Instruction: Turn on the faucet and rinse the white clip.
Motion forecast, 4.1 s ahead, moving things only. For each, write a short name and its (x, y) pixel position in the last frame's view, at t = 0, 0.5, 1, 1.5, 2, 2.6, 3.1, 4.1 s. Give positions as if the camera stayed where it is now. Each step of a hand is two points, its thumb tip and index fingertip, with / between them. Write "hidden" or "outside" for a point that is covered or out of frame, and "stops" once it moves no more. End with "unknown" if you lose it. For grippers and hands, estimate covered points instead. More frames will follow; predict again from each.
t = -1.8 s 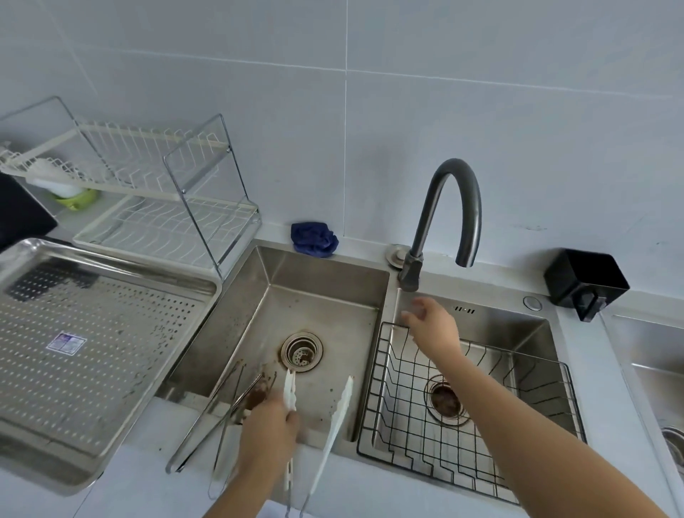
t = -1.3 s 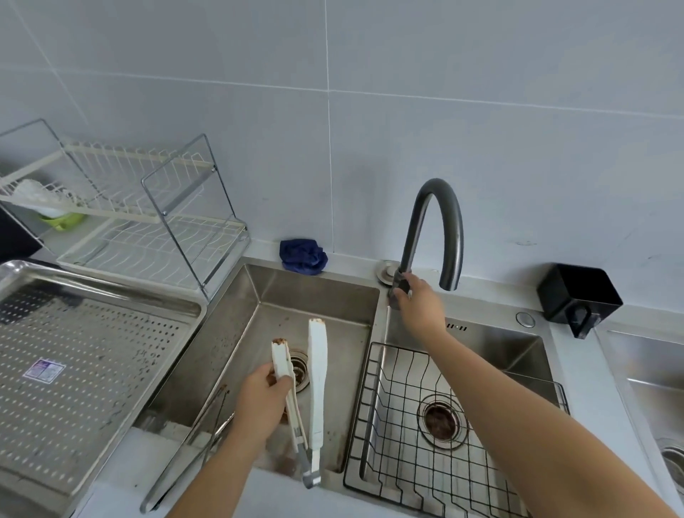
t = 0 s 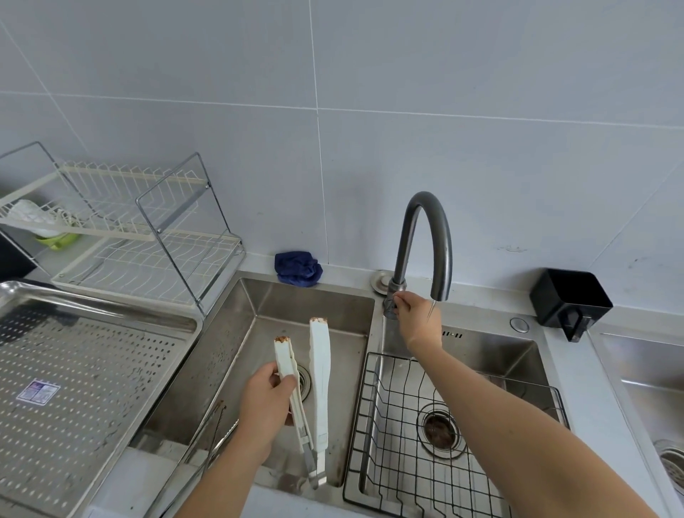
white plastic tongs: (307, 393) (311, 391) (306, 395) (306, 372) (347, 390) (369, 375) (369, 382) (374, 368)
left hand: (290, 380)/(298, 375) (292, 378)/(300, 372) (289, 379)/(292, 373) (289, 349)/(294, 343) (334, 363)/(322, 348) (358, 402)/(368, 396) (356, 403)/(364, 403) (366, 378)/(361, 395)
right hand: (401, 297)/(394, 299) (398, 303)/(396, 292) (394, 292)/(389, 297) (399, 294)/(395, 293) (366, 359)/(371, 351) (398, 348)/(391, 350) (403, 348)/(396, 347) (407, 354)/(406, 346)

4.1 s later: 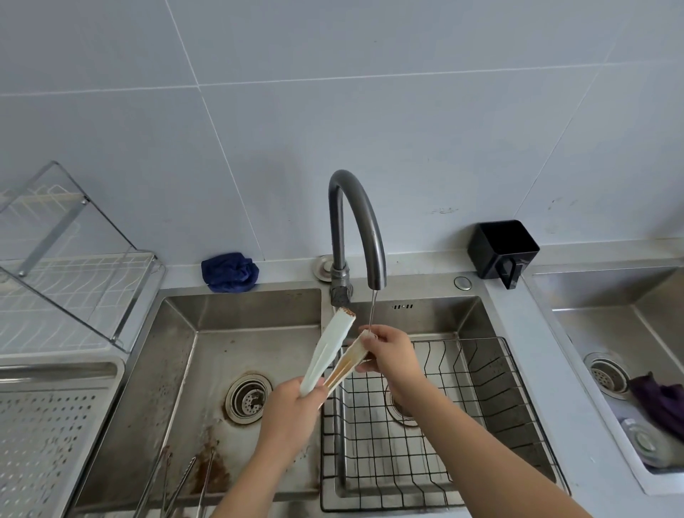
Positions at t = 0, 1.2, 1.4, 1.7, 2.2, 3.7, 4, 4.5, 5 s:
white plastic tongs: (331, 363) (337, 378) (342, 374) (346, 367) (335, 369) (333, 370) (328, 372) (329, 366) (337, 357)
left hand: (321, 382)/(320, 401) (313, 407)/(317, 368) (316, 408)/(325, 363) (314, 401)/(326, 354) (296, 398)/(315, 357) (301, 398)/(322, 377) (327, 411)/(345, 383) (335, 396)/(355, 375) (328, 390)/(336, 384)
right hand: (361, 343)/(359, 334) (359, 333)/(355, 339) (363, 343)/(356, 334) (370, 337)/(364, 332) (373, 343)/(359, 346) (370, 326)/(354, 337) (363, 302)/(361, 326) (375, 298)/(349, 315) (358, 326)/(346, 321)

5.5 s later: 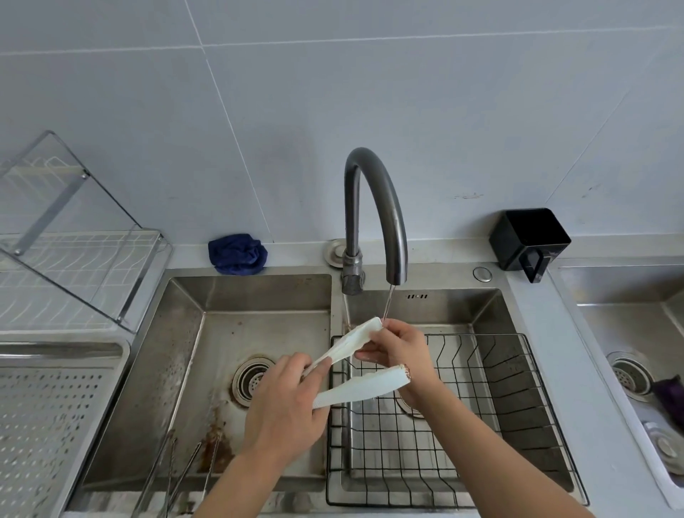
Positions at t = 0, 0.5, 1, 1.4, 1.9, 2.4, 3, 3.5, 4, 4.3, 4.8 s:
white plastic tongs: (348, 370) (357, 354) (348, 336) (347, 329) (352, 348) (358, 348) (365, 342) (351, 344) (352, 337) (348, 336) (344, 337)
left hand: (314, 405)/(324, 363) (321, 381)/(339, 338) (331, 363)/(342, 358) (338, 360)/(353, 342) (349, 346)/(359, 364) (355, 347)/(362, 367) (374, 352)/(378, 354) (355, 381)/(359, 359) (345, 378)/(346, 378) (341, 376)/(339, 379) (331, 373)/(330, 381)
right hand: (371, 337)/(360, 335) (380, 330)/(377, 316) (365, 325)/(366, 311) (360, 318)/(362, 310) (404, 281)/(381, 310) (382, 285)/(373, 307) (365, 299)/(354, 295) (380, 313)/(368, 325) (377, 323)/(365, 328) (375, 323)/(365, 333) (371, 335)/(359, 336)

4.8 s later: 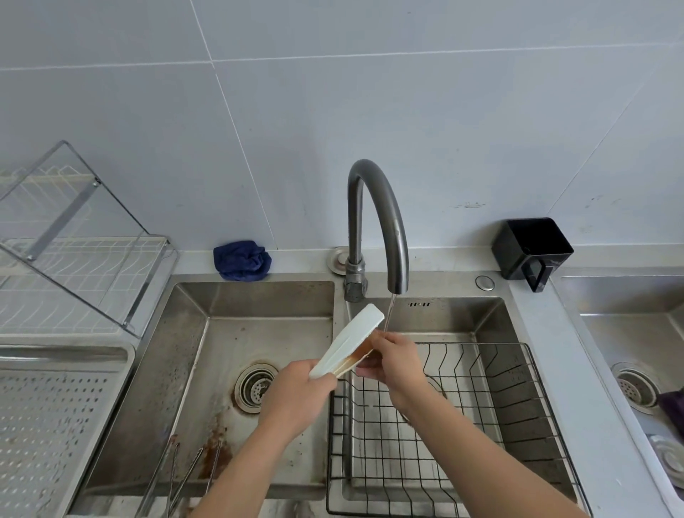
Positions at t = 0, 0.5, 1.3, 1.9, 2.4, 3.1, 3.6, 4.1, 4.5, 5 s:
white plastic tongs: (346, 345) (345, 344) (346, 367) (339, 358) (350, 344) (364, 358) (362, 331) (369, 339) (366, 333) (369, 349)
left hand: (333, 380)/(331, 389) (335, 375)/(332, 383) (345, 391)/(351, 408) (335, 382)/(340, 393) (326, 370)/(324, 376) (341, 388)/(353, 339) (368, 381)/(375, 360) (379, 383)/(397, 362) (371, 382)/(377, 356) (359, 338)/(373, 365)
right hand: (373, 342)/(360, 344) (373, 333)/(367, 339) (385, 348)/(375, 349) (381, 347)/(370, 344) (369, 349)/(358, 344) (380, 343)/(378, 326) (373, 342)/(371, 322) (380, 322)/(385, 333) (375, 336)/(377, 336) (407, 290)/(382, 315)

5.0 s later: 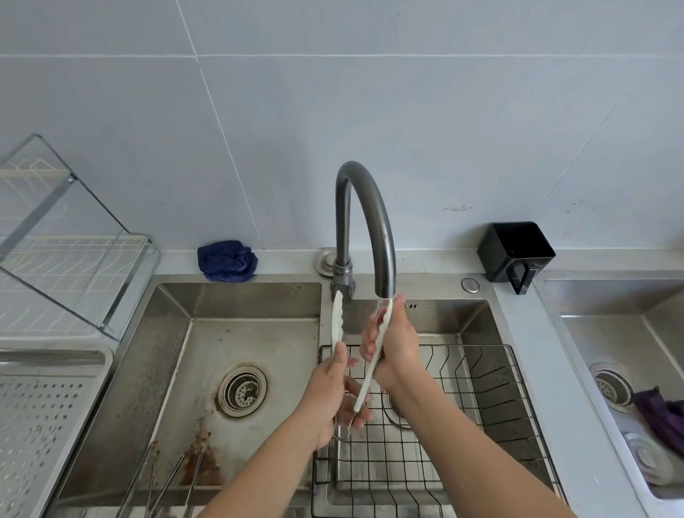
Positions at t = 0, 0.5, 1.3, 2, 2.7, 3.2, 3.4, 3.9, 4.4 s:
white plastic tongs: (356, 352) (357, 360) (373, 335) (376, 333) (379, 335) (373, 333) (371, 328) (328, 315) (354, 334)
left hand: (346, 341)/(359, 368) (358, 363)/(367, 388) (346, 327)/(383, 349) (353, 299)/(351, 308) (346, 303)/(352, 324) (344, 311)/(355, 319) (357, 291)/(364, 307) (325, 288)/(323, 286) (342, 301)/(352, 300)
right hand: (394, 293)/(370, 318) (361, 296)/(345, 308) (385, 314)/(379, 327) (381, 363)/(375, 351) (382, 373)/(383, 370) (372, 377)/(372, 358) (366, 363)/(368, 368) (332, 315)/(348, 329) (354, 357)/(362, 355)

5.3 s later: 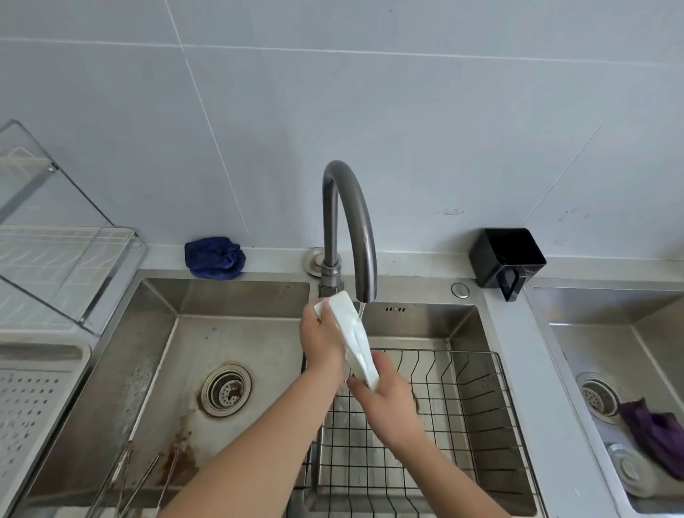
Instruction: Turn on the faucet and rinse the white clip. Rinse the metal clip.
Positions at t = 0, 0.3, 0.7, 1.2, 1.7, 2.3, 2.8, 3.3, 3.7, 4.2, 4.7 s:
white plastic tongs: (352, 341) (357, 335) (329, 315) (344, 328) (378, 341) (435, 421) (427, 417) (432, 425) stops
left hand: (330, 309)/(338, 306) (332, 304)/(343, 320) (315, 306)/(313, 294) (322, 303)/(322, 303) (340, 403)/(343, 371) (337, 426)/(335, 399) (336, 425)/(336, 399) (313, 445)/(311, 412) (219, 473)/(213, 452) outside outside
right hand: (353, 382)/(353, 365) (347, 375)/(351, 359) (331, 346)/(336, 343) (345, 353)/(349, 347) (388, 377)/(384, 362) (437, 434)/(441, 427) (431, 454)/(446, 418) (368, 450)/(378, 423) (333, 445)/(340, 421) (328, 452)/(332, 435) (328, 451)/(331, 433)

